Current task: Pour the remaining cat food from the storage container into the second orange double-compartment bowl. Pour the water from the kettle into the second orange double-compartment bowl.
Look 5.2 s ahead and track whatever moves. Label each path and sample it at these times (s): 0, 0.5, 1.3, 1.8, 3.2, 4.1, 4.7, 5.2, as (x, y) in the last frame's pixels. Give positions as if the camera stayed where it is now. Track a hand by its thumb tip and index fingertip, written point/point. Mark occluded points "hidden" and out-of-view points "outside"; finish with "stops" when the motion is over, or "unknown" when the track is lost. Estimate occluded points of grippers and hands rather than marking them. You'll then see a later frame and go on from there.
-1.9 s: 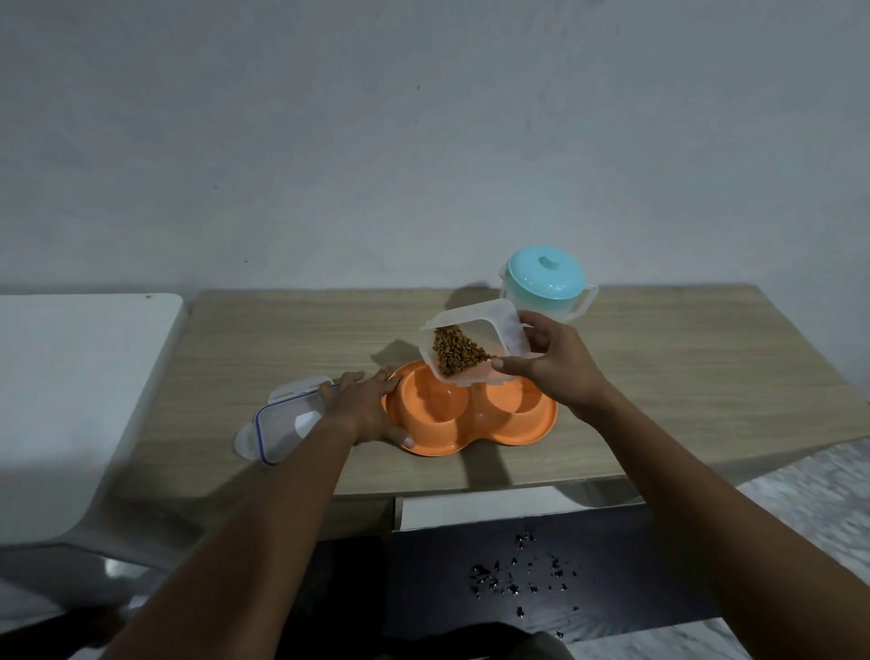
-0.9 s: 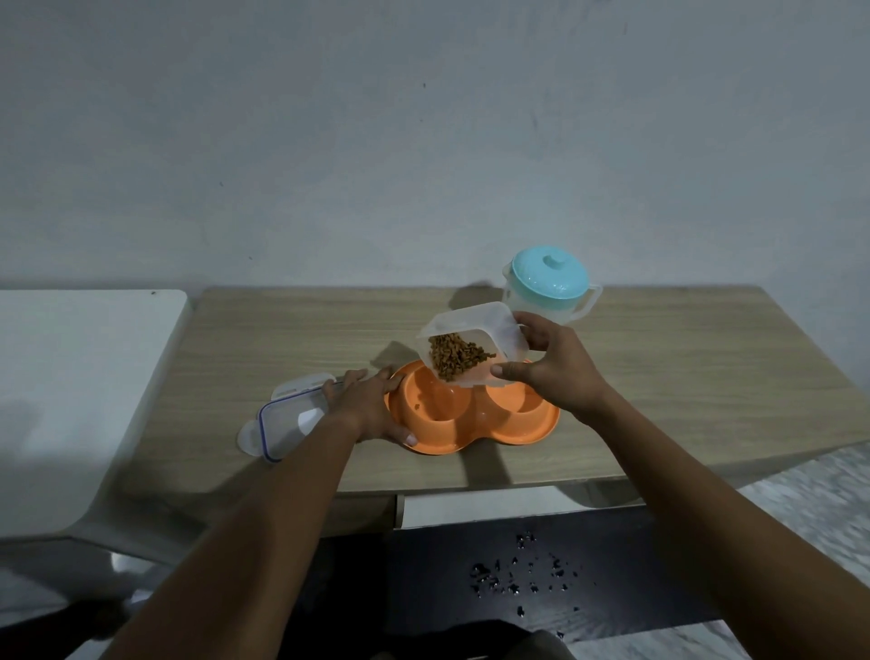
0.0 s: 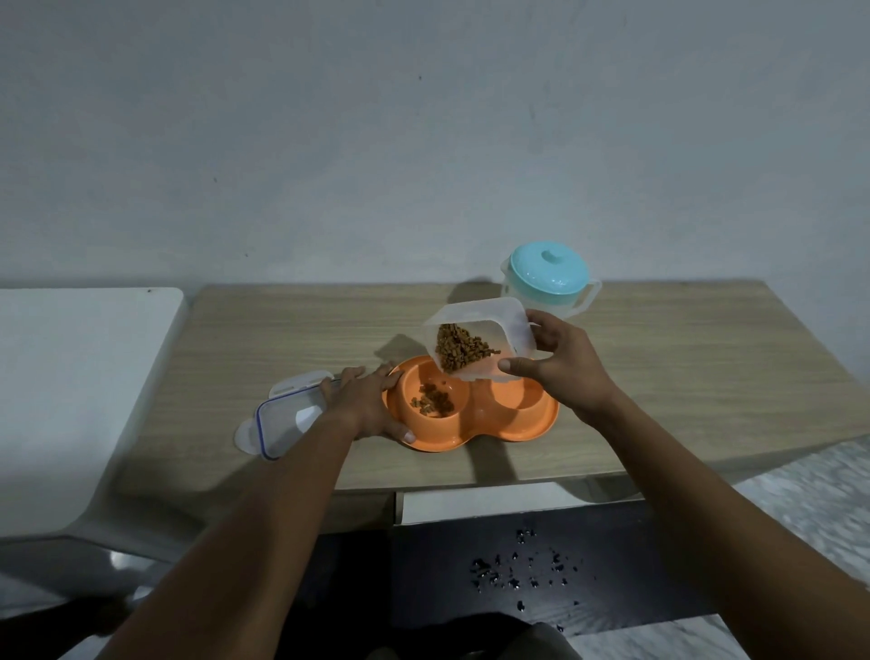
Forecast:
clear plastic storage container: (478, 339) (478, 343) (477, 344) (481, 342) (425, 311) stops
orange double-compartment pet bowl: (470, 406) (471, 406) (470, 405) (471, 405) (468, 398) (506, 397) stops
clear water pitcher with turquoise lid: (546, 282) (546, 282) (546, 282) (546, 282) (546, 282) (570, 287) (579, 290) (656, 318)
left hand: (416, 443)/(401, 368) (415, 443)/(402, 368) (415, 443)/(403, 370) (416, 444)/(402, 369) (416, 437)/(402, 362) (505, 430)/(448, 360) (492, 427)/(443, 352) (493, 426)/(446, 348)
right hand: (499, 368)/(513, 319) (498, 370)/(512, 318) (498, 372)/(509, 320) (509, 360)/(516, 331) (478, 328)/(482, 320) (598, 260)/(592, 269) (592, 270)/(582, 288) (648, 280)/(665, 305)

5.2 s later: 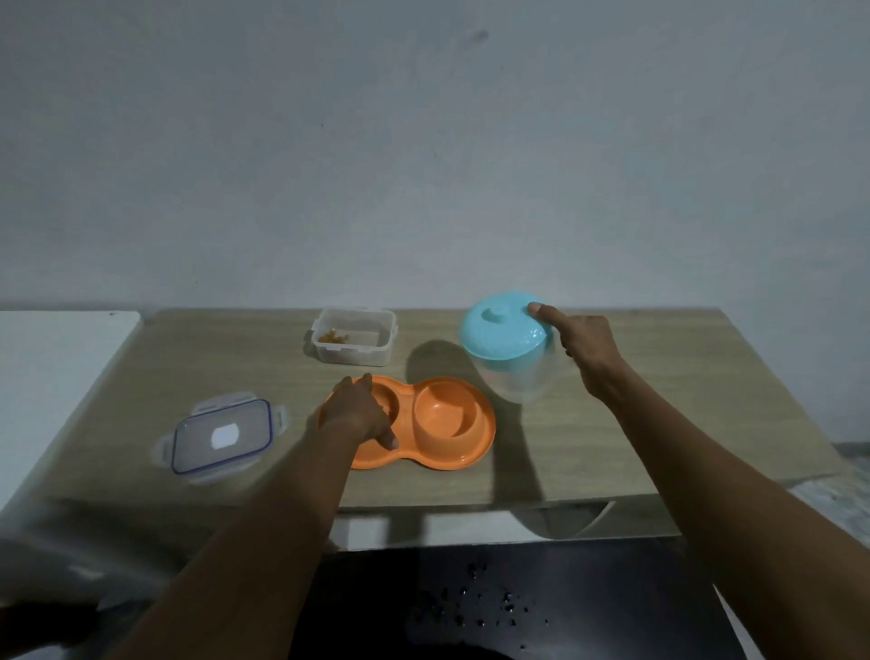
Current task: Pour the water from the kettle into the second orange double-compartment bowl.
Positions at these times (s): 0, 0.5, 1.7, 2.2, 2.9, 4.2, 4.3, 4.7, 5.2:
clear water pitcher with turquoise lid: (510, 344) (509, 383) (515, 384) (516, 383) (520, 381) (523, 377) (524, 377) (516, 378) (495, 340)
right hand: (530, 308)/(546, 333) (510, 344)/(555, 367) (504, 350)/(558, 365) (502, 349)/(559, 359) (503, 347)/(557, 359) (501, 344)/(561, 350) (502, 344)/(562, 351) (509, 344)/(559, 360) (511, 310)/(533, 344)

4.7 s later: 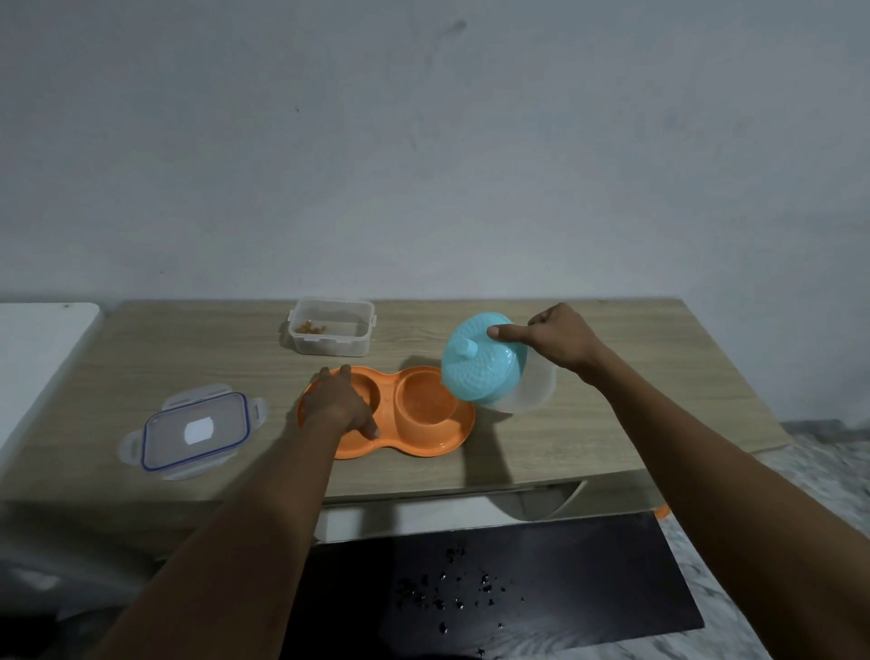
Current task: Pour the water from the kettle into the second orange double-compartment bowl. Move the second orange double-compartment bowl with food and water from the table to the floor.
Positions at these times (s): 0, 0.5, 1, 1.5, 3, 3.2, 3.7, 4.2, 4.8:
orange double-compartment pet bowl: (387, 410) (393, 411) (392, 410) (392, 408) (677, 427) (843, 455) outside outside (844, 457)
clear water pitcher with turquoise lid: (498, 363) (473, 329) (444, 312) stops
left hand: (376, 437)/(341, 361) (377, 438)/(343, 363) (375, 439)/(342, 366) (386, 433)/(345, 362) (613, 403)/(596, 369) (782, 426)/(751, 390) outside outside (817, 455)/(802, 448)
right hand: (490, 331)/(538, 345) (490, 299)/(512, 331) (470, 285)/(473, 311) (468, 366)/(476, 374) (770, 438)/(759, 427) outside outside outside outside

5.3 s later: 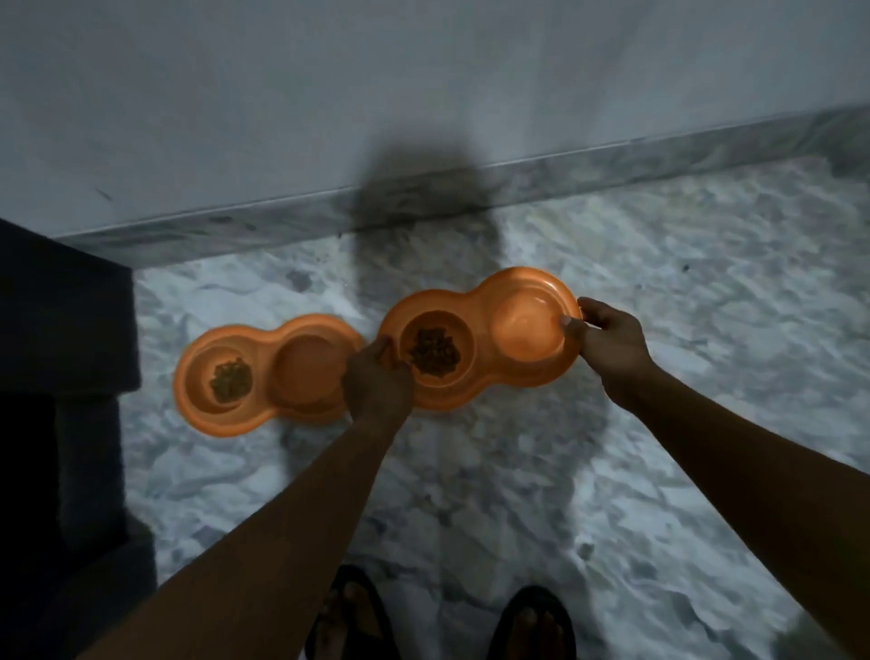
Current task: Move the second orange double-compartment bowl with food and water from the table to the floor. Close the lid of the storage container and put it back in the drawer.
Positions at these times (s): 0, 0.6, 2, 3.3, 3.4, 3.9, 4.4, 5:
right hand: (561, 320)/(563, 309) (525, 320)/(551, 302) unknown

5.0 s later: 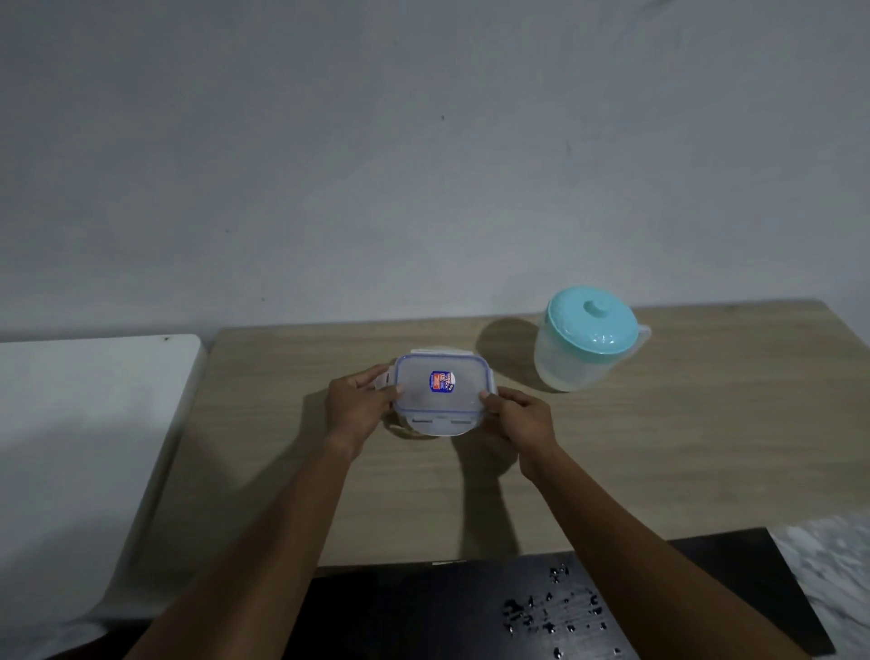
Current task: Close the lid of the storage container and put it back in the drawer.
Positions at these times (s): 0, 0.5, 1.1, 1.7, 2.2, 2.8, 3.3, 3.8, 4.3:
clear plastic storage container: (440, 400) (439, 402) (437, 401) (438, 398) (440, 399) (501, 515) (552, 658) (491, 544) (482, 527)
clear container lid with blue seal: (442, 384) (437, 385) (440, 382) (442, 382) (435, 398) outside outside (534, 603) (518, 571)
left hand: (403, 391)/(387, 371) (404, 396)/(390, 390) (405, 391)/(389, 382) (419, 431)/(412, 351) (428, 436)/(409, 404) (503, 591)/(471, 542) outside (494, 594)/(478, 564) (481, 543)/(474, 563)
right hand: (481, 399)/(483, 397) (477, 392)/(490, 385) (476, 388)/(488, 387) (459, 427)/(450, 350) (450, 431)/(464, 397) (536, 583)/(542, 523) outside (519, 583)/(526, 543) (500, 538)/(521, 548)

